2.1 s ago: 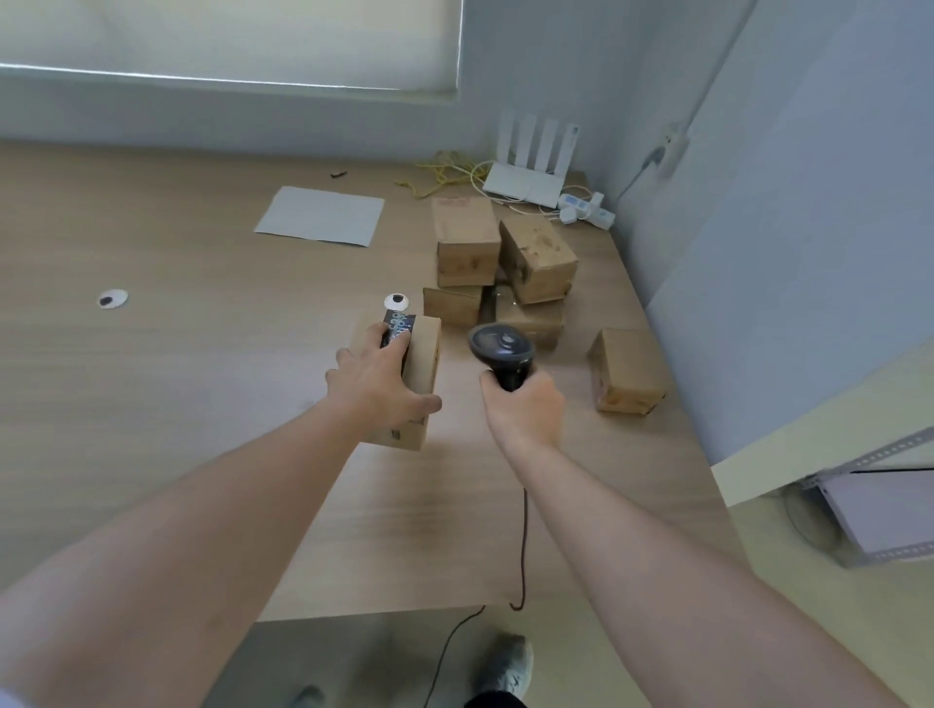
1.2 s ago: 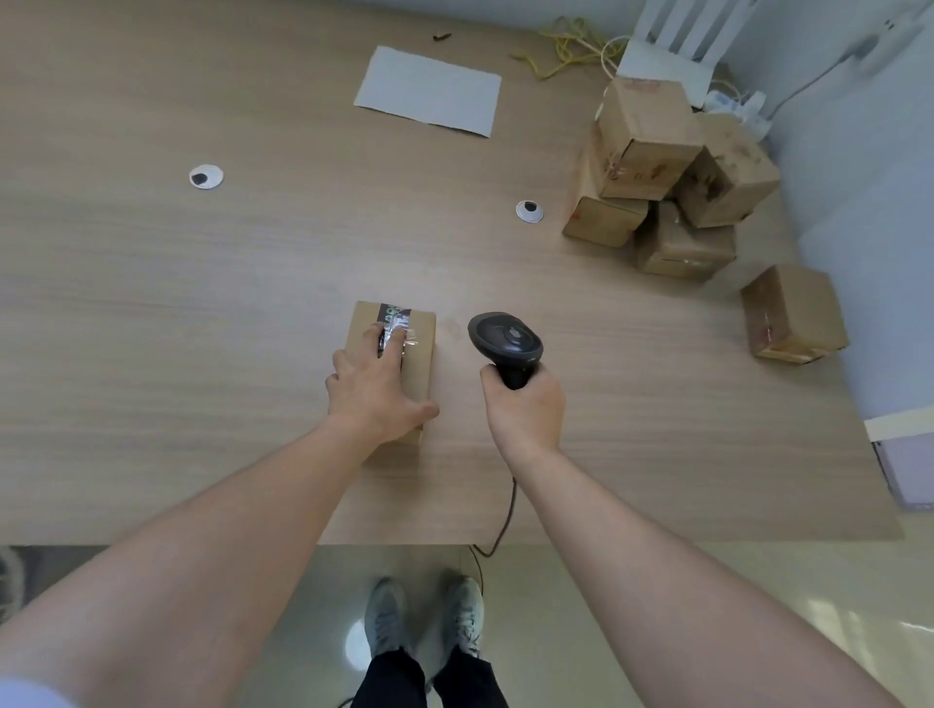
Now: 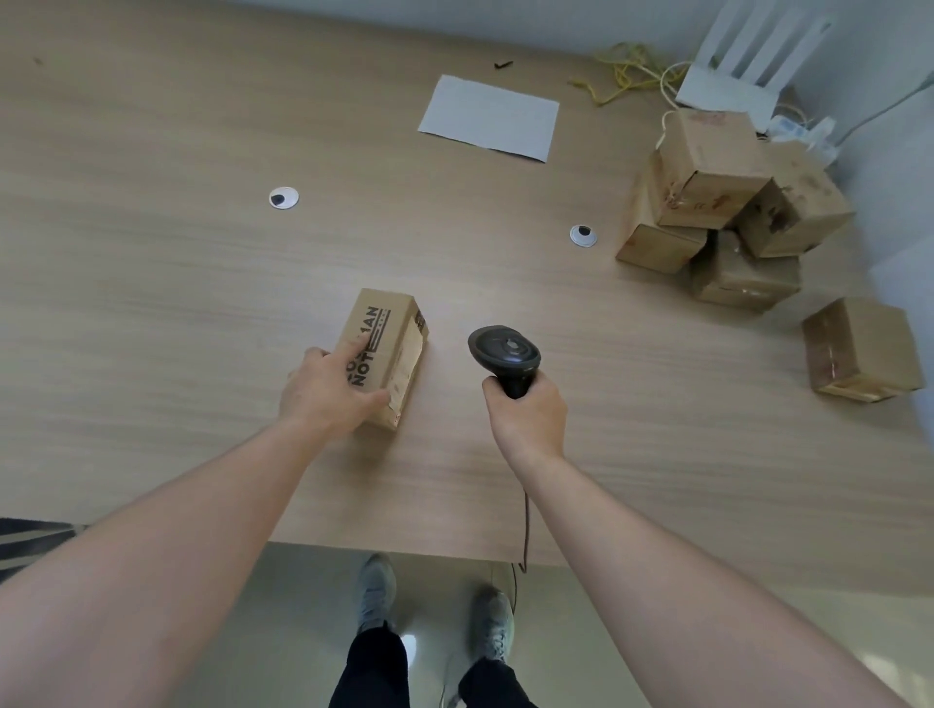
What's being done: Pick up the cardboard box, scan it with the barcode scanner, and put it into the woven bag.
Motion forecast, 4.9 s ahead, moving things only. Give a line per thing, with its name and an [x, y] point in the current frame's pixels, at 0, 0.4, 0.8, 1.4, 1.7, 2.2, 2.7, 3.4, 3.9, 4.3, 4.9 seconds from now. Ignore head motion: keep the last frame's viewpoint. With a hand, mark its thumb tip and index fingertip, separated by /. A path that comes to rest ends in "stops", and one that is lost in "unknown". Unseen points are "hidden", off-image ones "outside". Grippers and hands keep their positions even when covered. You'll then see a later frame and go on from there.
black barcode scanner: [505, 355] [487, 346] [481, 350] [472, 356] [489, 353] [505, 335] [514, 335] [361, 268] outside outside hidden
cardboard box with black tape and lettering: [382, 355] [388, 353] [403, 351] [410, 339] [411, 336] [419, 337] [422, 330] [245, 306] outside outside hidden
left hand: [390, 392]/[364, 334] [363, 378]/[363, 333] [381, 394]/[380, 328] [378, 377]/[372, 324] [385, 374]/[377, 322] [405, 369]/[379, 348] [451, 375]/[422, 310] [299, 342]/[252, 270] outside outside unknown
right hand: [493, 379]/[502, 390] [478, 376]/[485, 386] [474, 380]/[481, 389] [471, 389]/[487, 400] [484, 384]/[498, 397] [489, 359]/[496, 372] [497, 357]/[504, 370] [352, 305]/[361, 321] outside/[25, 367] outside unknown

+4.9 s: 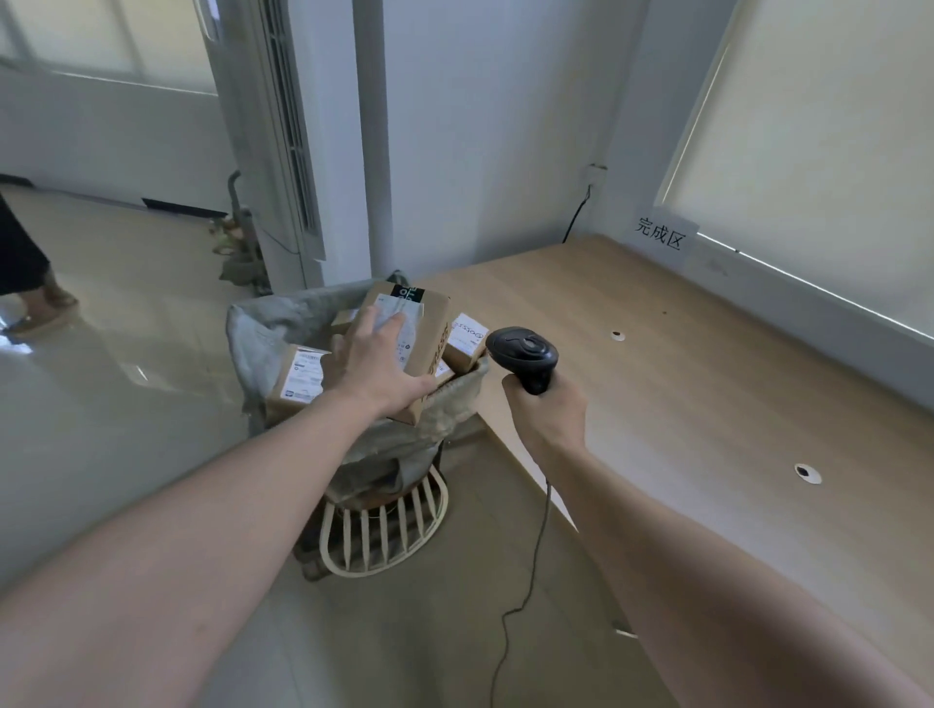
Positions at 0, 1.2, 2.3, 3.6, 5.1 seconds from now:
black barcode scanner: [524, 355] [463, 286] [442, 280] [676, 478] outside
cardboard box with black tape and lettering: [398, 345] [385, 307] [359, 342] hidden hidden
left hand: [438, 382]/[400, 315] [386, 331]/[393, 301] [382, 325]/[392, 310] [560, 422]/[585, 405] outside
right hand: [518, 384]/[529, 401] [455, 301]/[455, 304] [433, 291]/[435, 298] [643, 497]/[632, 512] outside

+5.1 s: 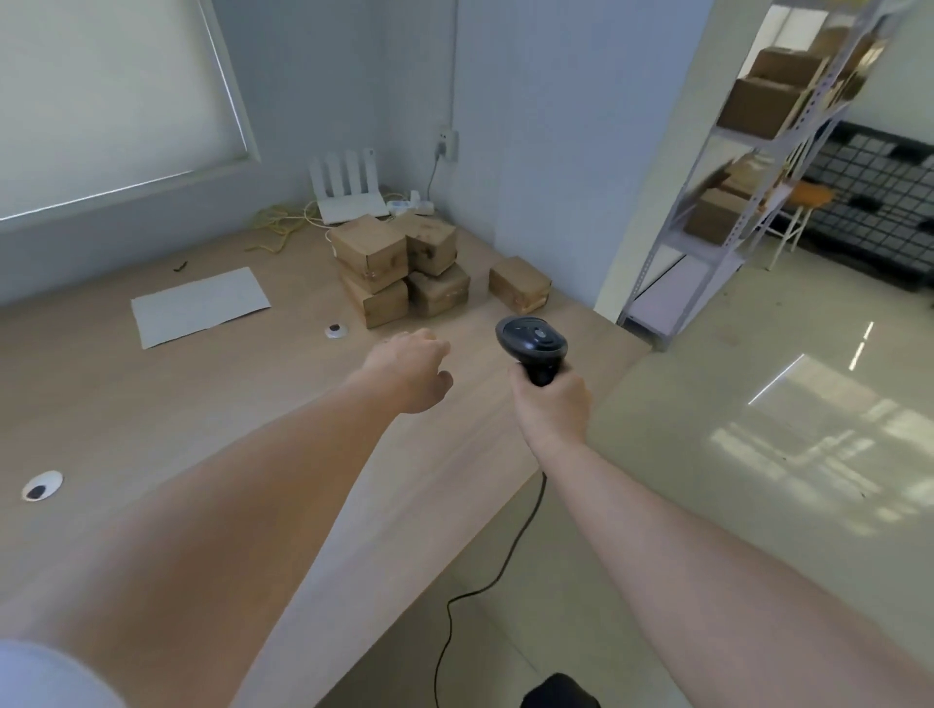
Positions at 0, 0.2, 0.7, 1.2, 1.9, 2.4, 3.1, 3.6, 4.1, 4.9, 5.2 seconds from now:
black barcode scanner: [533, 345] [549, 319] [587, 267] [592, 254] [575, 263] [577, 265] [571, 265] [533, 281] [428, 346] [302, 437] [294, 446]
small cardboard box with white and yellow label: [520, 285] [520, 285] [520, 285] [520, 285] [516, 280] [520, 287] [500, 305] [447, 349] [339, 448] [234, 516] [229, 517]
left hand: [446, 371]/[441, 353] [466, 347]/[461, 333] [534, 295]/[520, 289] [549, 279]/[538, 277] [547, 277]/[537, 269] [551, 286]/[527, 269] [535, 307]/[517, 289] [504, 341]/[469, 325] [399, 434]/[358, 423] [281, 518]/[239, 493] [265, 521]/[217, 495]
right hand: [517, 366]/[523, 371] [536, 340]/[540, 347] [580, 280]/[588, 285] [588, 265]/[596, 270] [570, 273]/[574, 278] [573, 275]/[577, 280] [566, 278]/[572, 283] [531, 297]/[532, 298] [429, 367]/[437, 367] [303, 458]/[311, 460] [297, 467]/[305, 469]

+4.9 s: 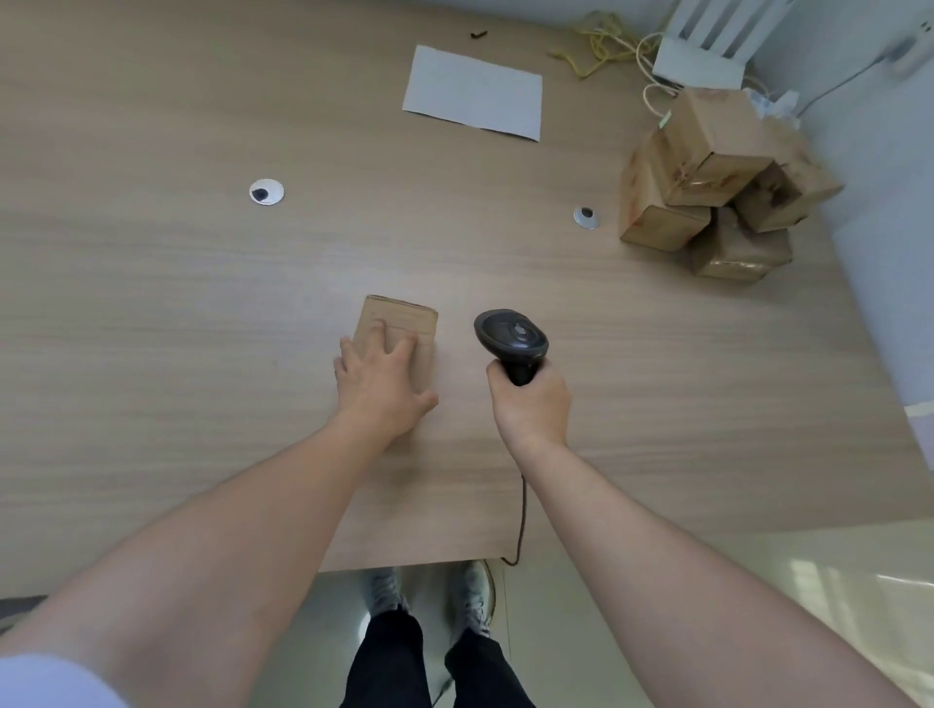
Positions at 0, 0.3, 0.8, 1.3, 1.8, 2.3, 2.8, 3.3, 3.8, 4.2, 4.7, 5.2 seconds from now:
black barcode scanner: [512, 340] [497, 342] [460, 343] [450, 353] [434, 357] [444, 347] [474, 346] [486, 346] [497, 353] [498, 350] [489, 356] [478, 369]
small cardboard box with white and yellow label: [391, 350] [388, 349] [331, 348] [342, 346] [350, 352] [362, 339] [368, 335] [377, 344] [392, 356] [387, 329] [379, 347] [366, 331]
left hand: [433, 395]/[411, 338] [418, 387]/[392, 325] [330, 364]/[323, 334] [320, 376]/[313, 330] [345, 401]/[323, 324] [347, 377]/[302, 325] [352, 364]/[300, 319] [369, 368]/[326, 317] [387, 370]/[351, 350] [382, 338]/[333, 289] [383, 375]/[338, 280] [350, 338]/[322, 294]
right hand: [497, 363]/[505, 373] [485, 366]/[492, 375] [450, 370]/[459, 381] [444, 384]/[455, 395] [438, 388]/[452, 396] [443, 379]/[457, 394] [470, 385]/[486, 401] [480, 384]/[495, 400] [488, 388]/[502, 405] [490, 385]/[504, 402] [482, 391]/[498, 409] [478, 402]/[493, 420]

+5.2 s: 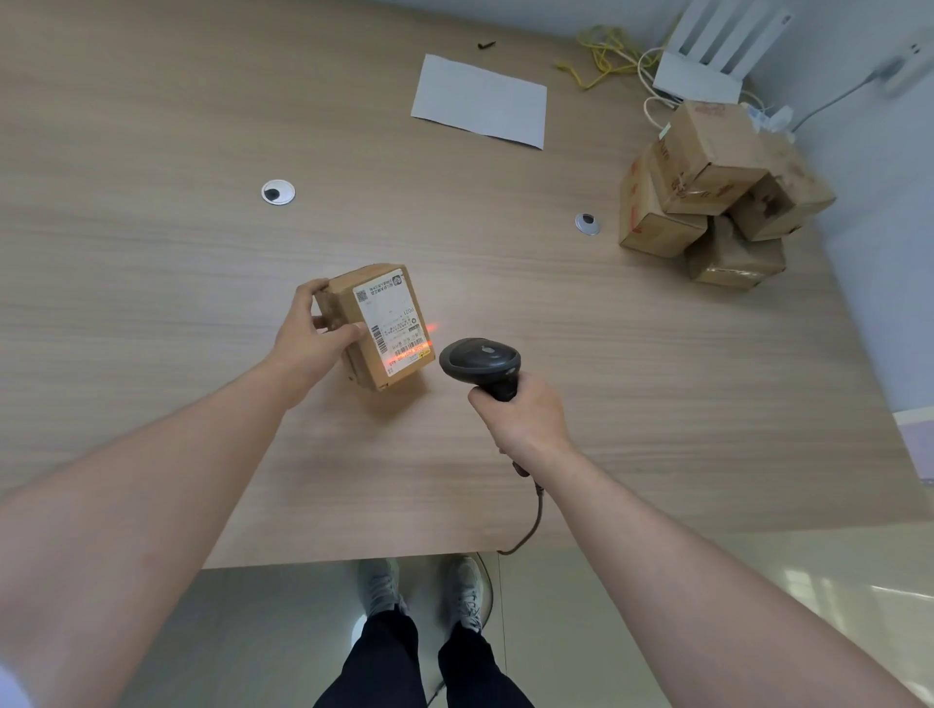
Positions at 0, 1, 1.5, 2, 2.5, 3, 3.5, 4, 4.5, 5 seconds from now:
black barcode scanner: [483, 363] [495, 370] [515, 371] [461, 398] [62, 637] hidden hidden hidden hidden outside
small cardboard box with white and yellow label: [375, 326] [399, 365] [403, 364] [311, 414] outside outside hidden hidden outside outside
left hand: [359, 333]/[333, 289] [374, 348]/[363, 303] [449, 396]/[401, 335] [394, 446]/[298, 384] outside unknown
right hand: [482, 395]/[497, 413] [490, 398]/[505, 418] [510, 399]/[521, 414] [468, 431]/[487, 444] [131, 658]/[173, 675] outside unknown

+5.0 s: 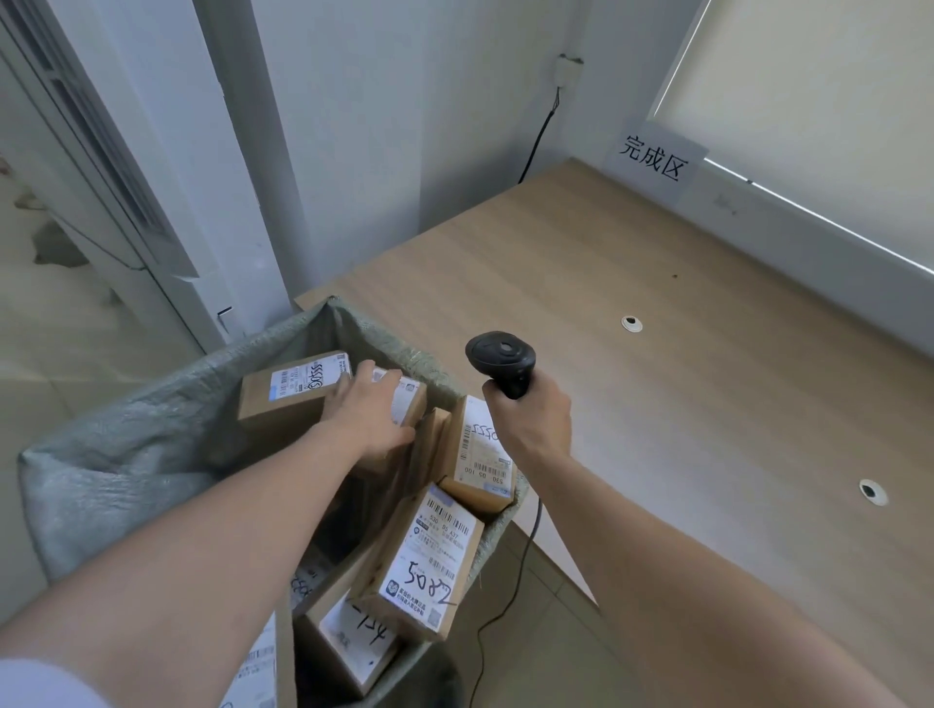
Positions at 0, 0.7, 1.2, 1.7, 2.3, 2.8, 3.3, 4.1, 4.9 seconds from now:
black barcode scanner: [502, 359] [522, 365] [678, 524] outside hidden hidden outside outside outside
small cardboard box with white and yellow label: [388, 406] [389, 436] [364, 414] [364, 414] hidden hidden hidden hidden hidden
left hand: [417, 430]/[398, 374] [429, 401]/[418, 373] [544, 492]/[536, 444] outside outside outside outside outside outside
right hand: [495, 386]/[501, 395] [515, 393]/[521, 409] [652, 554]/[651, 585] outside unknown

